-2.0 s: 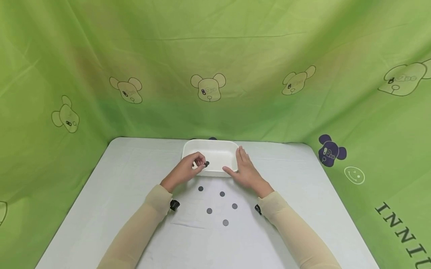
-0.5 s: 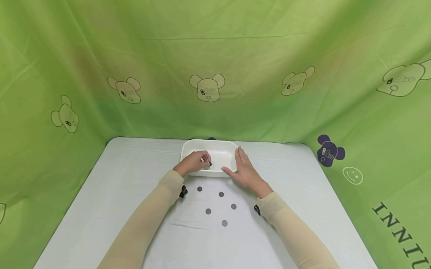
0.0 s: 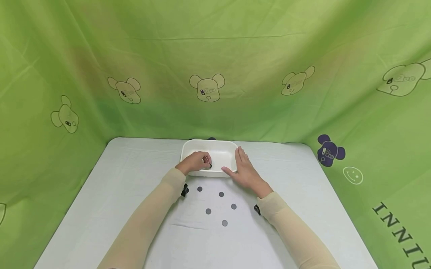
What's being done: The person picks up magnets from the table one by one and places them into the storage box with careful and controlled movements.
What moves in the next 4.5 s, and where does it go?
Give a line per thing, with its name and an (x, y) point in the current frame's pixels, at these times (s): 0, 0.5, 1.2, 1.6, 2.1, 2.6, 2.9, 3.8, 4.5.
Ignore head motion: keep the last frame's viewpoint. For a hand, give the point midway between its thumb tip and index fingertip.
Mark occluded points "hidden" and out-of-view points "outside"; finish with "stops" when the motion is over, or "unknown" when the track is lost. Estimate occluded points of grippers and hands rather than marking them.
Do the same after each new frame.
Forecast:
left hand: (221, 165) (221, 166) (221, 166) (222, 163) (221, 163) (217, 165) (215, 168) (208, 182) (209, 186)

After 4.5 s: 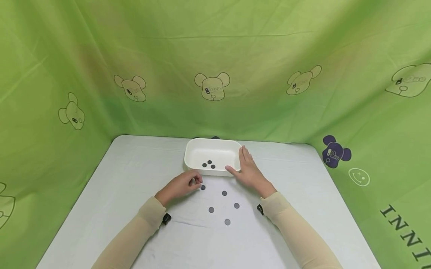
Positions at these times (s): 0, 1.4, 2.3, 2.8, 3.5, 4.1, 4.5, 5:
small dark round magnet: (203, 188) (203, 188) (203, 188) (203, 189) (206, 184) (208, 171) (209, 164) (211, 159)
left hand: (212, 184) (214, 187) (215, 188) (215, 189) (217, 185) (220, 171) (220, 164) (221, 158)

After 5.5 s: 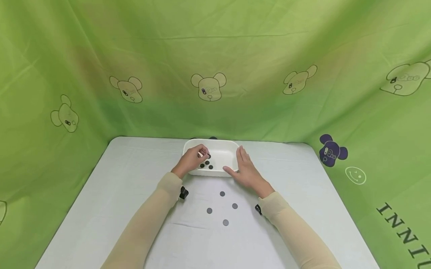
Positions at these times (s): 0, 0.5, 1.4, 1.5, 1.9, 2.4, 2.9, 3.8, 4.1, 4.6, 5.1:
left hand: (220, 156) (219, 154) (220, 155) (219, 156) (219, 156) (219, 157) (219, 152) (203, 150) (201, 152) (203, 153) (204, 154)

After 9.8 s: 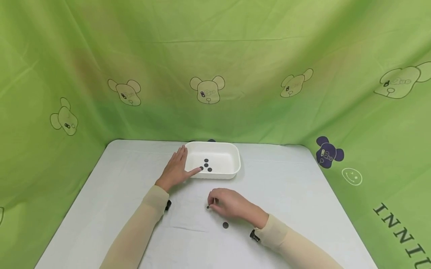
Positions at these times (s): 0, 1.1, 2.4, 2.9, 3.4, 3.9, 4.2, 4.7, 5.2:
small dark round magnet: (208, 207) (219, 167) (214, 162) (214, 164) stops
right hand: (222, 206) (233, 168) (227, 161) stops

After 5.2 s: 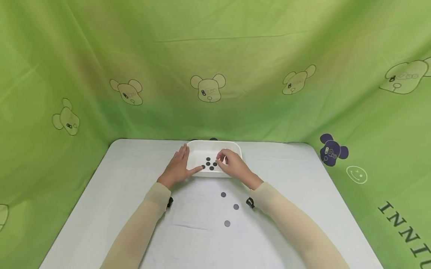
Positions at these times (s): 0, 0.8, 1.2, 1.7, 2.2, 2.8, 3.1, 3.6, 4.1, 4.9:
small dark round magnet: (223, 194) (223, 194) (223, 194) (223, 194) (223, 194) (223, 195) (221, 196) (219, 195) (219, 182) (220, 163)
right hand: (229, 161) (233, 183) (234, 192) (234, 194) (235, 195) (234, 196) (233, 196) (231, 193) (230, 181) (231, 162)

